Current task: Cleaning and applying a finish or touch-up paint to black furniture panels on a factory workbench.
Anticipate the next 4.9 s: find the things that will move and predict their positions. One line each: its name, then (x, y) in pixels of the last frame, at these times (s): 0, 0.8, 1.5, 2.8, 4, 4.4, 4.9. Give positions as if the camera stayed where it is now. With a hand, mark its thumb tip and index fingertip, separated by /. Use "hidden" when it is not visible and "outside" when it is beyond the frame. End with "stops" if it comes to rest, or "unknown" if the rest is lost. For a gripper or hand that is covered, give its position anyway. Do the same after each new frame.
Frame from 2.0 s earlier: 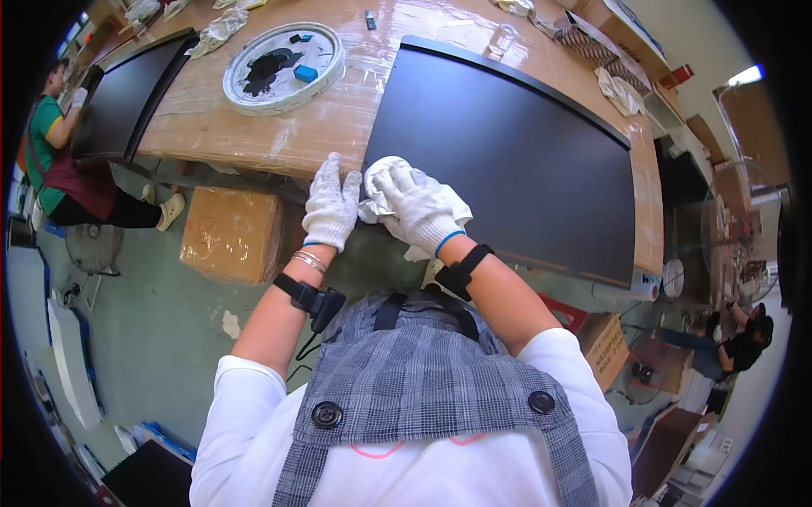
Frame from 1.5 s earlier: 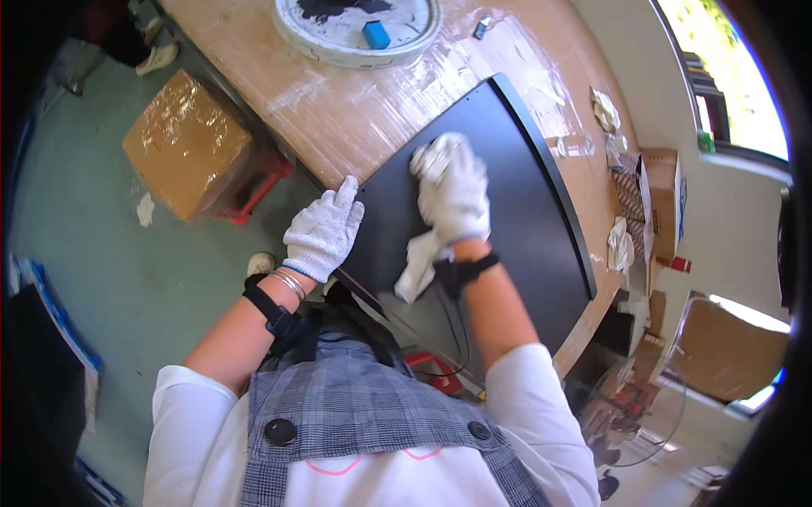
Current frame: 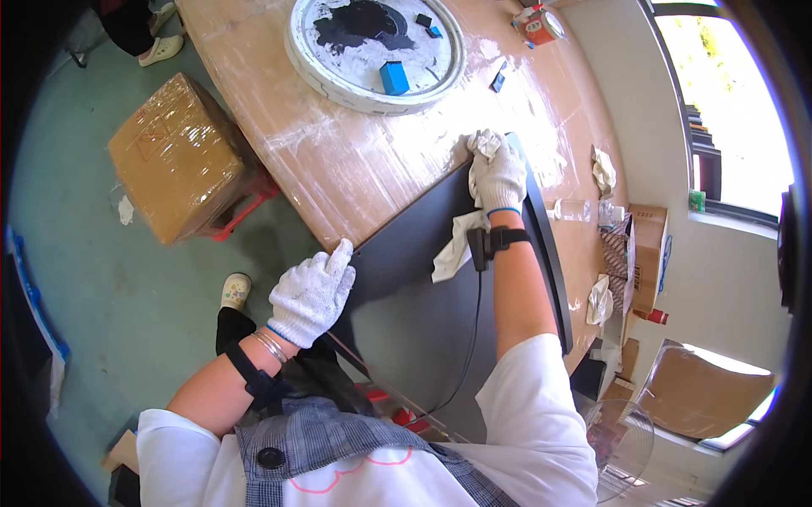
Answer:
white wiping cloth: (475, 196) (471, 232) (419, 255) (431, 382) (481, 404) (484, 407) (495, 399)
left hand: (349, 274)/(343, 242) (348, 272)/(344, 243) (342, 265)/(337, 239) (361, 241)/(370, 208) (337, 227)/(339, 193) (327, 227)/(331, 194) (322, 230)/(327, 196)
right hand: (479, 156)/(482, 148) (474, 190)/(475, 180) (424, 229)/(429, 213) (428, 364)/(424, 364) (480, 398)/(489, 397) (482, 401)/(497, 397) (491, 396)/(506, 390)

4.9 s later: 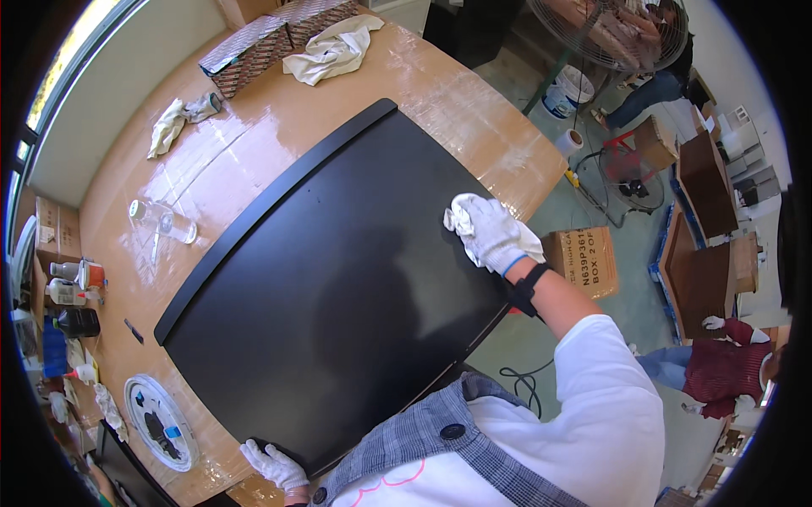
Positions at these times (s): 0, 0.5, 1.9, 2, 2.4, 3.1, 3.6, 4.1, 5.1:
white wiping cloth: (472, 223) (439, 205) (404, 142) (402, 141) (387, 162) (379, 189) (432, 138) (414, 140) (246, 296)
right hand: (464, 232)/(461, 204) (433, 209)/(428, 190) (385, 134)/(391, 123) (386, 134)/(392, 122) (357, 166)/(365, 148) (308, 207)/(320, 194) (394, 128)/(400, 119) (392, 125)/(410, 107) (219, 328)/(209, 296)

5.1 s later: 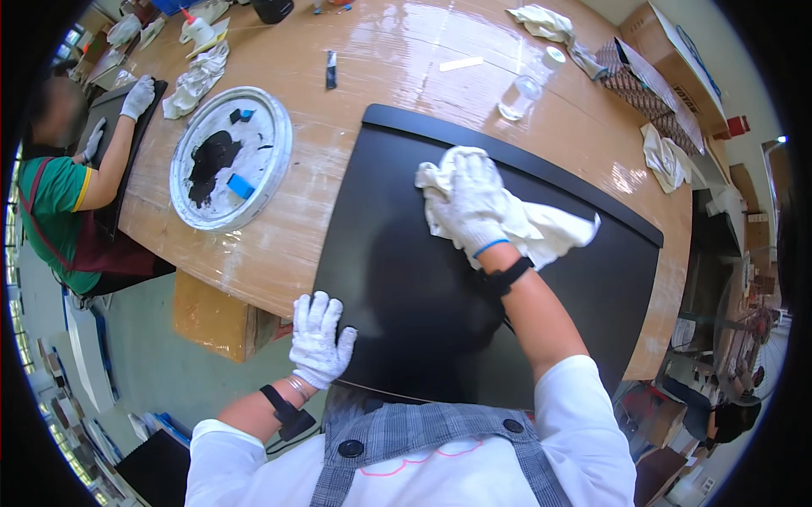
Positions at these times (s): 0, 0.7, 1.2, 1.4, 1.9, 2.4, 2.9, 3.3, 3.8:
white wiping cloth: (495, 209) (480, 176) (600, 239) (626, 262) (591, 402) (511, 502) (510, 505) outside (587, 476)
left hand: (349, 333)/(336, 303) (352, 330)/(343, 303) (329, 319)/(325, 295) (308, 308)/(303, 285) (372, 268)/(371, 249) (469, 330)/(473, 315) (483, 344)/(492, 330) (484, 344)/(496, 330) (476, 328)/(490, 314)
right hand: (434, 189)/(458, 159) (443, 182)/(457, 152) (581, 219)/(594, 210) (622, 242)/(632, 241) (605, 387)/(600, 391) (528, 502)/(529, 499) outside outside (608, 494)/(614, 486)

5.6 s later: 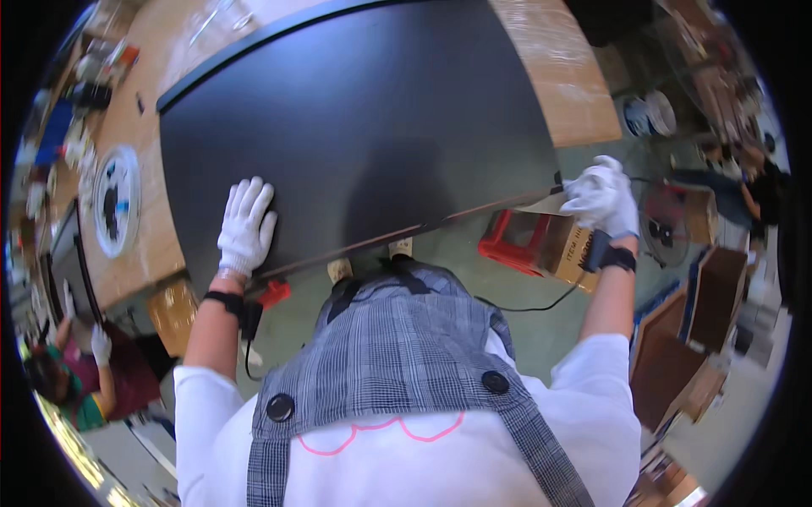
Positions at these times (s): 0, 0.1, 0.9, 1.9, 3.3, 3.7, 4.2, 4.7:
white wiping cloth: (594, 194) (621, 182) (320, 224) (477, 133) (460, 134) stops
clear plastic bottle with white cap: (232, 15) hidden hidden outside (371, 272) (376, 267) (406, 251) (357, 274)
left hand: (273, 212)/(271, 184) (270, 209)/(265, 183) (276, 276)/(259, 251) (247, 1)/(202, 8) (386, 289)/(345, 257) (377, 286)/(347, 254) (401, 274)/(378, 234) (362, 291)/(329, 260)
right hand: (598, 176)/(594, 162) (638, 160)/(621, 143) (336, 257)/(308, 225) (473, 117)/(487, 98) (454, 103)/(459, 83) stops

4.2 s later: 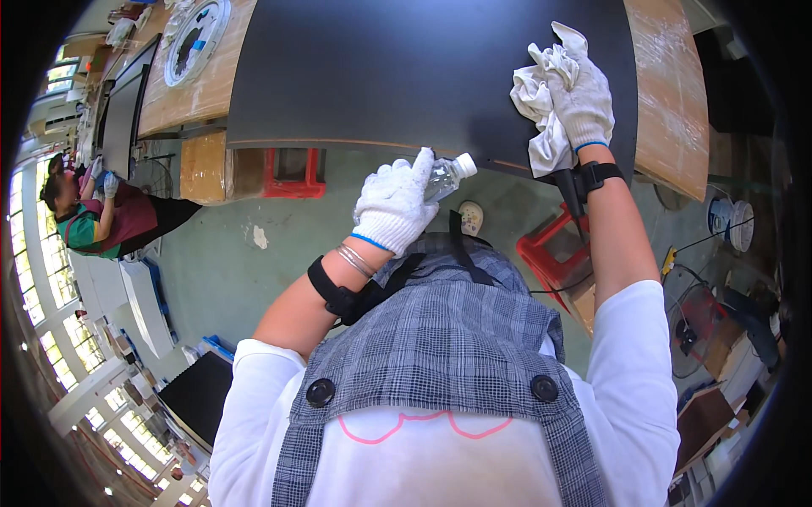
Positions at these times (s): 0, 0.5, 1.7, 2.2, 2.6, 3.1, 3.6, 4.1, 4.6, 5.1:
white wiping cloth: (546, 101) (547, 102) (441, 145) (460, 143) (488, 147) (451, 146) (410, 149) (375, 147) (327, 143) (284, 137)
clear plastic bottle with white cap: (443, 177) (384, 177) (321, 189) (315, 197) (312, 200) (307, 201) (284, 205) (234, 183) (211, 185) (200, 182)
left hand: (428, 204)/(424, 153) (382, 203)/(365, 157) (352, 208)/(309, 177) (349, 210)/(305, 186) (346, 211)/(303, 191) (343, 214)/(300, 193) (316, 215)/(280, 197) (263, 197)/(235, 176) (237, 195)/(213, 178) (228, 191)/(204, 173)
right hand: (551, 71)/(564, 58) (551, 71)/(563, 54) (445, 173)/(421, 143) (468, 168)/(446, 150) (490, 168)/(469, 149) (455, 160)/(431, 139) (429, 155)/(407, 136) (395, 160)/(370, 140) (354, 157)/(323, 135) (310, 129)/(296, 112)

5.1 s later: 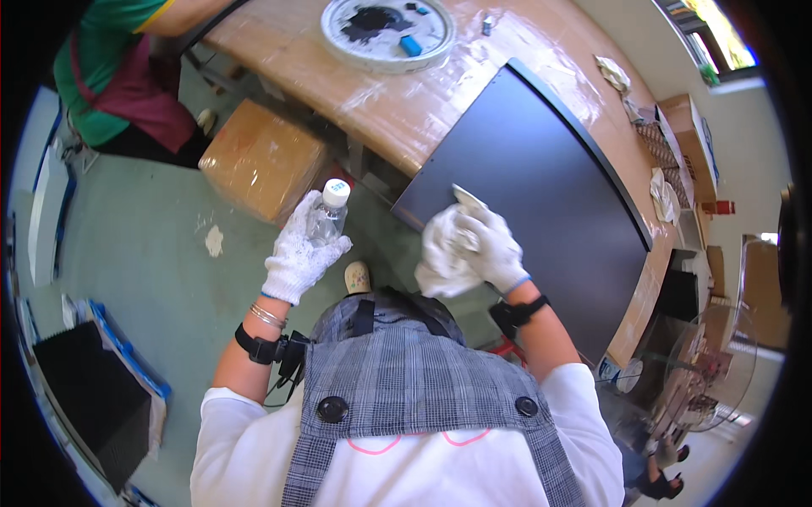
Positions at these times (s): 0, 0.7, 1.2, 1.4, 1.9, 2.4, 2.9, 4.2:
white wiping cloth: (454, 247) (566, 185) (564, 173) (568, 171) (615, 121) (598, 110) stops
clear plastic bottle with white cap: (327, 215) (540, 60) (543, 46) (549, 51) stops
larger blue sponge block with black end: (410, 46) (410, 46) (410, 46) (410, 46) (410, 46) (410, 46) (441, 56) (401, 23)
left hand: (345, 245)/(313, 194) (542, 81)/(527, 47) (552, 58)/(537, 35) (533, 71)/(511, 38) (413, 209)/(396, 175) (429, 209)/(405, 207) (436, 209)/(419, 215) (432, 207)/(424, 216)
right hand: (465, 248)/(461, 223) (534, 181)/(547, 162) (529, 171)/(544, 150) (538, 167)/(549, 147) (606, 113)/(621, 112) (411, 67)/(428, 52) (456, 72)/(446, 62) (394, 25)/(400, 11)

